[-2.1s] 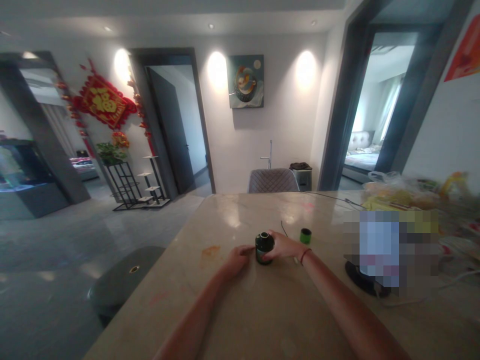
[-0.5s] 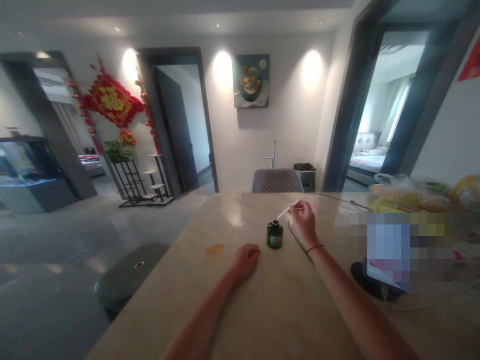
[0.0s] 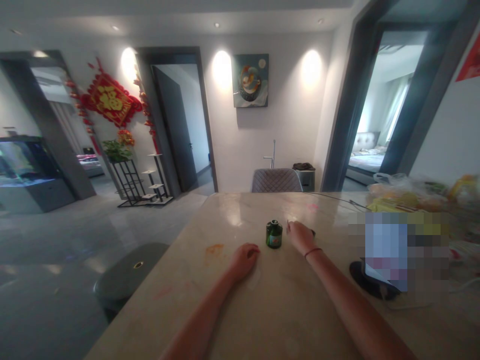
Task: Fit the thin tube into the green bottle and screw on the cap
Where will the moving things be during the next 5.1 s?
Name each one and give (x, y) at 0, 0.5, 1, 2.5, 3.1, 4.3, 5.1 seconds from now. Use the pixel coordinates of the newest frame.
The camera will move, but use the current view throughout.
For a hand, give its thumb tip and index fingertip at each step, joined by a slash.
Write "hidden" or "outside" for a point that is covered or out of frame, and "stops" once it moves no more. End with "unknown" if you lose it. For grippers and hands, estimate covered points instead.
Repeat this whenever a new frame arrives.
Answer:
dark green glass bottle: (274, 236) (274, 236) (274, 236) hidden (273, 218) stops
long thin black reed stick: (289, 226) (289, 237) (294, 232) hidden (271, 201) (273, 200) (292, 239)
right hand: (290, 227)/(289, 230) (294, 239)/(291, 239) (292, 225)/(292, 229) unknown

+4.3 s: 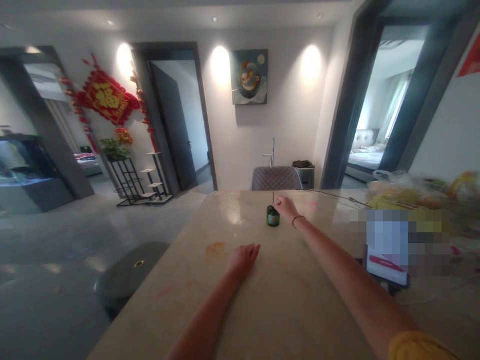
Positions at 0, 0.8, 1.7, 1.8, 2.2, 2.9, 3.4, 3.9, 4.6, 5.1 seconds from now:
shiny green cap: (310, 233) (310, 233) (310, 233) (310, 233) (310, 233) (310, 233) (310, 233) (310, 232) (275, 197) (273, 201)
short thin white tube: hidden hidden hidden hidden hidden (276, 198) (297, 228) (301, 245) (301, 245) hidden
long thin black reed stick: (274, 198) (292, 237) (293, 243) stops
right hand: (274, 204)/(274, 201) (289, 229)/(286, 221) (275, 204)/(272, 206) (274, 203)/(272, 205) (274, 200)/(274, 200) (279, 191)/(279, 190) (295, 213)/(294, 214) (309, 237)/(306, 232) (271, 201)/(275, 194) (268, 214)/(271, 208)

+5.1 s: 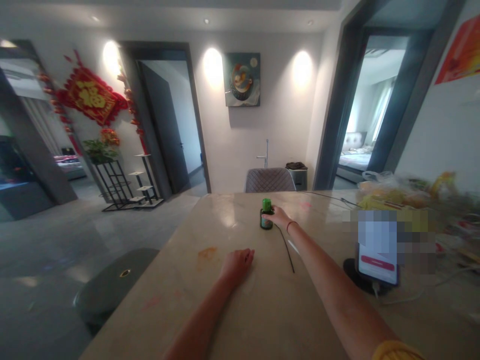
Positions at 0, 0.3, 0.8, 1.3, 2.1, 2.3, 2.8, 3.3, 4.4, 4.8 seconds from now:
dark green glass bottle: (266, 219) (260, 235) (259, 251) (259, 251) (259, 252) (260, 252) (266, 250) (267, 226) stops
shiny green cap: (266, 204) (260, 218) (260, 233) (260, 233) (260, 233) (260, 234) (266, 231) (267, 211) stops
left hand: (253, 252)/(250, 263) (256, 253)/(249, 243) (264, 265)/(259, 251) (265, 266)/(259, 250) (265, 266)/(258, 249) (265, 266)/(258, 250) (267, 270)/(257, 245) (267, 269)/(256, 246) (236, 231)/(240, 253) (243, 235)/(247, 261)
right hand: (263, 216)/(265, 210) (259, 233)/(257, 222) (264, 246)/(256, 240) (283, 225)/(273, 220) (273, 231)/(267, 222) (269, 236)/(267, 224) (266, 252)/(265, 234) (267, 229)/(269, 213) (301, 219)/(304, 242) (294, 236)/(304, 265)

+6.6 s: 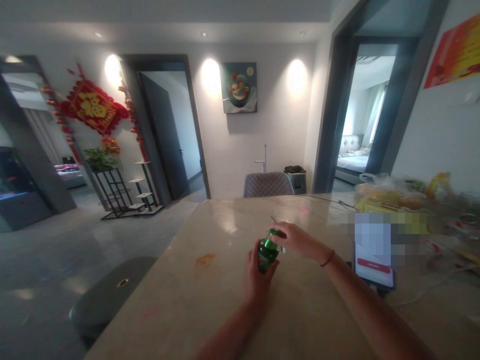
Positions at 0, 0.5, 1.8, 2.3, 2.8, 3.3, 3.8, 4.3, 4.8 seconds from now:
shiny green cap: (273, 238) (275, 239) (281, 231) (296, 223) (296, 228) (295, 237) stops
left hand: (275, 262)/(259, 241) (275, 262)/(262, 241) (276, 262)/(262, 241) (273, 259)/(258, 242) (274, 260)/(258, 243) (274, 258)/(259, 245) (270, 266)/(254, 243) (260, 273)/(252, 248) (259, 266)/(252, 249)
right hand: (271, 238)/(267, 234) (278, 243)/(269, 223) (283, 235)/(281, 227) (294, 230)/(296, 223) unknown

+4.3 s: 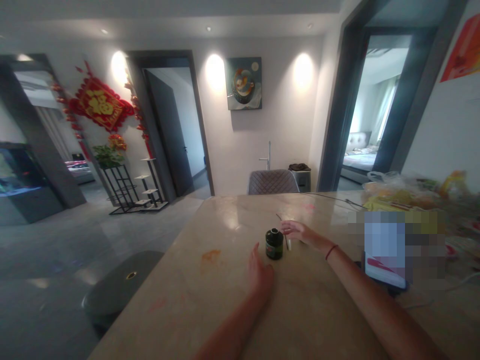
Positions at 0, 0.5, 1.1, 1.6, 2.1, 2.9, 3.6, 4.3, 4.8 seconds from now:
short thin white tube: (289, 243) (289, 238) (282, 217) (276, 225) (275, 228) hidden hidden hidden hidden
long thin black reed stick: (284, 234) (284, 234) (284, 234) (284, 234) (284, 234) (284, 230) (275, 227) (280, 196) (274, 206)
left hand: (265, 269)/(258, 245) (265, 263)/(257, 245) (263, 258)/(259, 246) (277, 262)/(268, 243) (275, 259)/(269, 247) stops
right hand: (286, 239)/(280, 227) (294, 246)/(295, 246) (289, 205)/(288, 207) (277, 219)/(275, 219) (276, 225)/(272, 225) (286, 240)/(288, 239) (281, 236)/(280, 237) (276, 225)/(276, 220) (273, 224)/(269, 223)

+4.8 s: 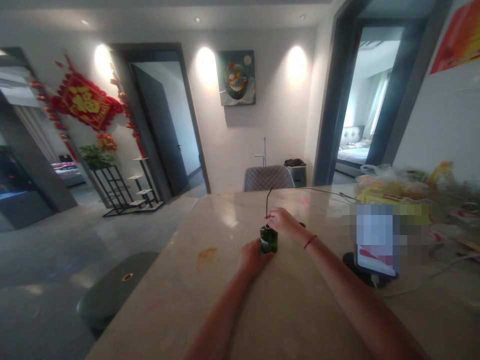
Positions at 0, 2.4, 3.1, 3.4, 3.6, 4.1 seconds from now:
dark green glass bottle: (269, 239) hidden (263, 214) stops
left hand: (271, 254)/(265, 245) (238, 243)/(243, 241) (238, 244)/(244, 243) (234, 238)/(229, 223) (242, 246)/(249, 226) (246, 241)/(244, 255)

